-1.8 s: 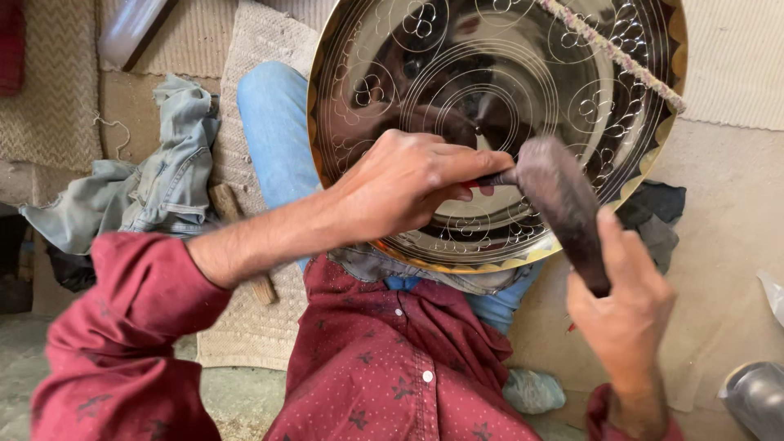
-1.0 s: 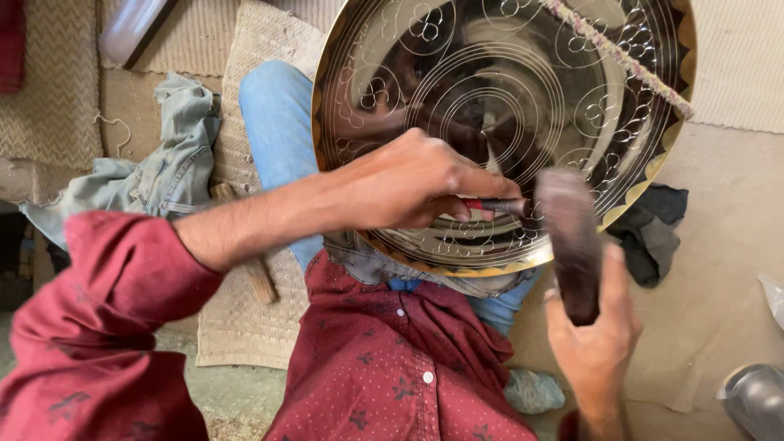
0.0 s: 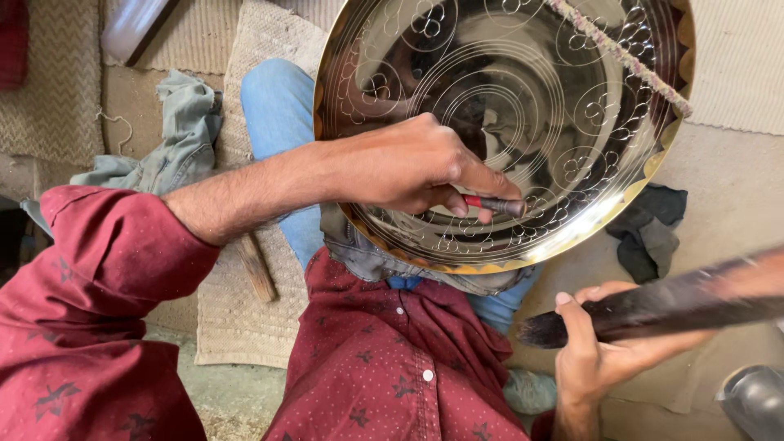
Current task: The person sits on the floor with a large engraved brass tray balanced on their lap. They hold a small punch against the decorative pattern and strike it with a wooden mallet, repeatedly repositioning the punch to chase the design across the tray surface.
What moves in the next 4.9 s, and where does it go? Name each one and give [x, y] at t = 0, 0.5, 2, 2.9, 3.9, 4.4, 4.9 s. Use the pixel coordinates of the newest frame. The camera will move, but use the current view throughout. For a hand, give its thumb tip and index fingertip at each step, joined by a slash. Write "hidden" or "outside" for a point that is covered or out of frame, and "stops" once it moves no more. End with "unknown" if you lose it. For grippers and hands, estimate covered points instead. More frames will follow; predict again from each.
dark wooden mallet: [668, 305] [556, 185] [556, 266] [586, 114] [523, 123] [554, 169] [589, 275]
small metal punch with red tape: [485, 202] [458, 162] [465, 165] [403, 163] [410, 164] [444, 173] [469, 225]
left hand: [464, 213]/[522, 193] [443, 176]/[472, 130] [453, 187]/[497, 152] [409, 175]/[399, 135] [421, 182]/[404, 143] [437, 195]/[459, 146] [443, 236]/[499, 217]
right hand: [561, 294]/[687, 293] [592, 250]/[623, 183] [540, 294]/[595, 271] [612, 205]/[623, 103] [608, 220]/[570, 109] [600, 250]/[614, 147] [523, 317]/[582, 265]

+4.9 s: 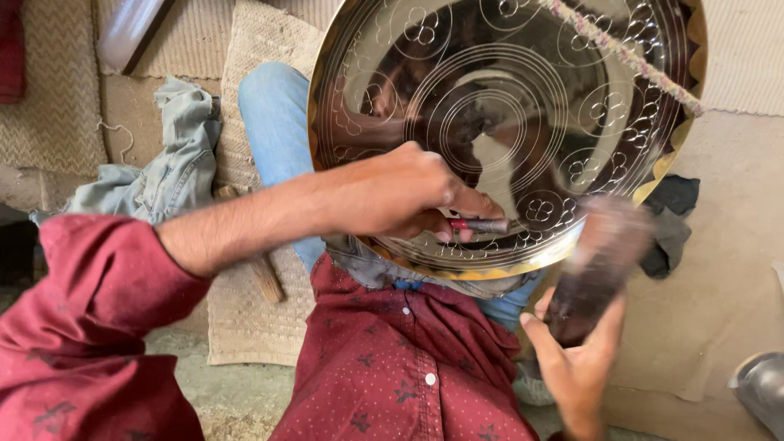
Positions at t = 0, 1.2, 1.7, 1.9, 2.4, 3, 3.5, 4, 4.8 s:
dark wooden mallet: [597, 269] [551, 310] [568, 200] [566, 155] [527, 161] [557, 226] [557, 306] [561, 314] [658, 309]
small metal punch with red tape: [472, 224] [465, 254] [394, 180] [388, 180] [417, 174] [457, 201] [458, 259] [468, 258] [471, 224]
left hand: [446, 235]/[503, 215] [445, 252]/[497, 257] [409, 193]/[384, 155] [408, 194]/[379, 159] [420, 196]/[413, 154] [437, 220]/[476, 181] [436, 260]/[486, 260] [438, 264]/[499, 268] [448, 240]/[502, 211]
right hand: [529, 312]/[589, 260] [506, 313]/[558, 307] [610, 250]/[613, 206] [616, 219]/[634, 154] [595, 220]/[573, 123] [575, 285]/[621, 205] [500, 322]/[554, 300] [509, 326]/[586, 313] [558, 309]/[668, 288]

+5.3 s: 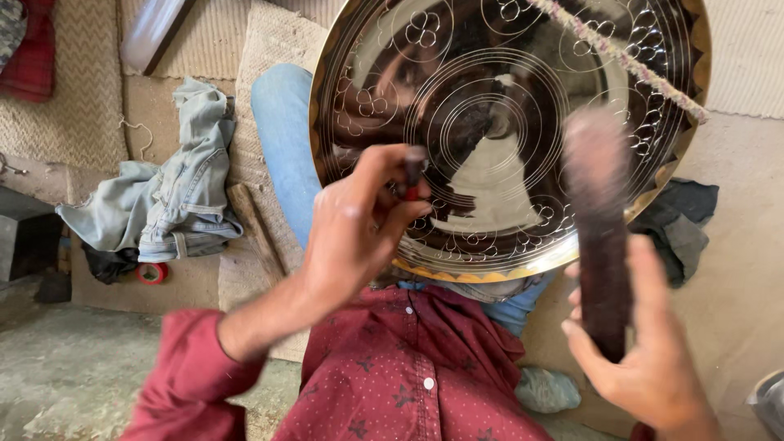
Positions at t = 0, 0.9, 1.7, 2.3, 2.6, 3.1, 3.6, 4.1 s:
dark wooden mallet: [601, 230] [531, 148] [578, 264] [598, 315] [540, 298] [619, 250] [739, 238] [574, 173]
small metal punch with red tape: [413, 181] [419, 190] [479, 232] [484, 258] [482, 261] [484, 221] [459, 189] [402, 196]
left hand: [428, 199]/[420, 153] [428, 206]/[413, 166] [454, 248]/[508, 219] [456, 261]/[525, 261] [457, 261]/[523, 262] [460, 225]/[505, 207] [447, 212]/[472, 167] [427, 206]/[403, 174]
right hand: [572, 326]/[648, 234] [602, 240]/[577, 140] [549, 323]/[594, 275] [528, 332]/[610, 325] [525, 326]/[580, 322] [566, 313]/[614, 260] [639, 271]/[724, 230] [613, 237]/[628, 166]

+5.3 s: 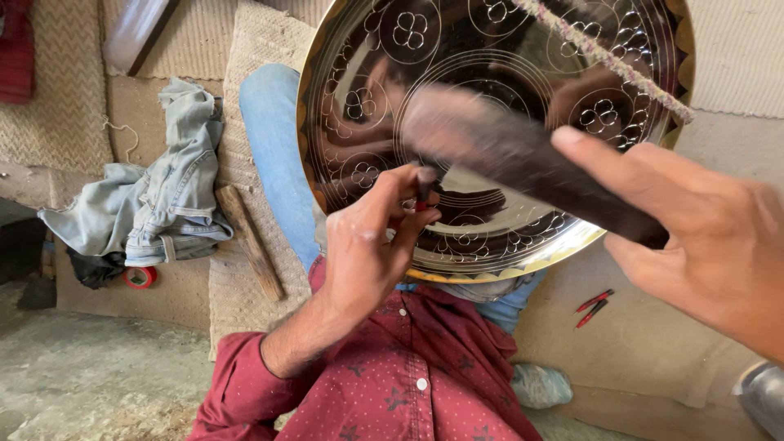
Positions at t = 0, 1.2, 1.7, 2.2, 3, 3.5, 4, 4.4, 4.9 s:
dark wooden mallet: [533, 162] [574, 286] [605, 313] [566, 227] [564, 162] [562, 196] [654, 322] [566, 252] [620, 145]
small metal punch with red tape: [423, 194] [491, 242] [489, 250] [482, 201] [431, 183] [457, 174] [495, 241] [496, 221] [445, 173]
left hand: [429, 211]/[419, 175] [467, 251]/[532, 237] [468, 256]/[529, 259] [454, 206]/[502, 174] [440, 198]/[428, 155] [456, 195]/[468, 153] [468, 240]/[540, 243] [468, 223]/[532, 212] [442, 188]/[455, 151]
right hand: [622, 238]/[573, 143] [523, 311]/[594, 288] [529, 306]/[576, 303] [585, 279]/[628, 225] [643, 240]/[637, 151] [605, 255]/[625, 191] [556, 306]/[643, 308] [558, 293]/[618, 261] [620, 238]/[631, 164]

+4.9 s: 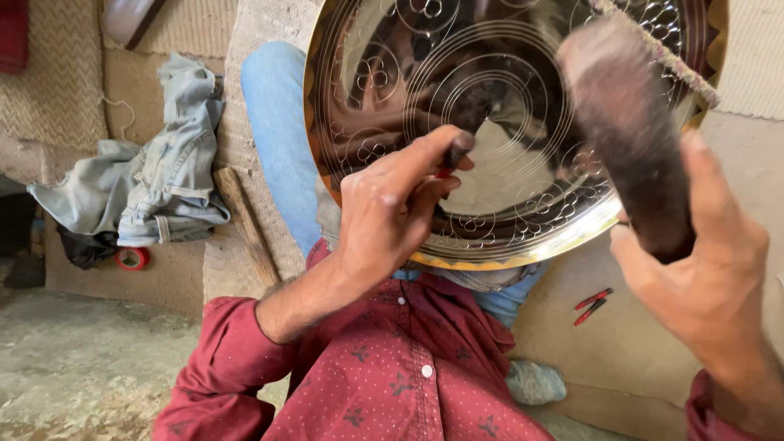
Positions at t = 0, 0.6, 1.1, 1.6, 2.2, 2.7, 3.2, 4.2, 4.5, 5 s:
dark wooden mallet: [631, 137] [536, 153] [683, 274] [608, 279] [639, 297] [614, 200] [577, 178] [586, 163] [564, 231] [589, 308]
small metal punch with red tape: [451, 160] [415, 162] [486, 179] [494, 226] [495, 205] [470, 170] [432, 171] [458, 182] [484, 214] [485, 258]
left hand: [447, 176]/[463, 137] [439, 175]/[417, 145] [474, 195]/[508, 157] [467, 232]/[528, 227] [470, 214]/[534, 202] [463, 179]/[492, 152] [439, 196]/[429, 135] [454, 206]/[467, 158] [464, 225]/[509, 191] [459, 263]/[524, 257]
right hand: [625, 233]/[642, 156] [629, 224]/[607, 113] [586, 299]/[654, 269] [533, 294]/[572, 285] [547, 303]/[647, 310] [591, 270]/[639, 222] [593, 239]/[638, 177] [604, 252]/[625, 152] [581, 288]/[630, 221] [515, 318]/[564, 304]

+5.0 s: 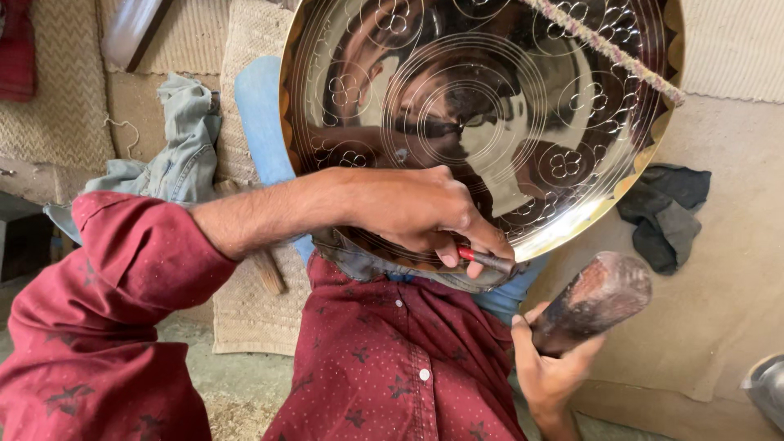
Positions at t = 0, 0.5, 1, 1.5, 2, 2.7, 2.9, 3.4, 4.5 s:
dark wooden mallet: [593, 303] [642, 355] [642, 309] [576, 192] [559, 142] [578, 233] [580, 266] [625, 316] [589, 192]
small metal punch with red tape: [481, 257] [481, 255] [482, 231] [430, 179] [438, 176] [485, 211] [491, 229] [493, 246] [423, 163]
left hand: [456, 263]/[520, 255] [449, 243]/[521, 259] [458, 237]/[516, 223] [438, 192]/[424, 152] [441, 194]/[438, 150] [467, 225]/[512, 191] [468, 247]/[521, 218] [467, 246]/[531, 250] [436, 180]/[426, 142]
right hand: [519, 315]/[567, 299] [537, 323]/[632, 333] [543, 310]/[613, 298] [609, 246]/[643, 206] [622, 231]/[585, 144] [582, 286]/[636, 225] [561, 300]/[609, 269] [545, 313]/[624, 309] [609, 253]/[642, 197]

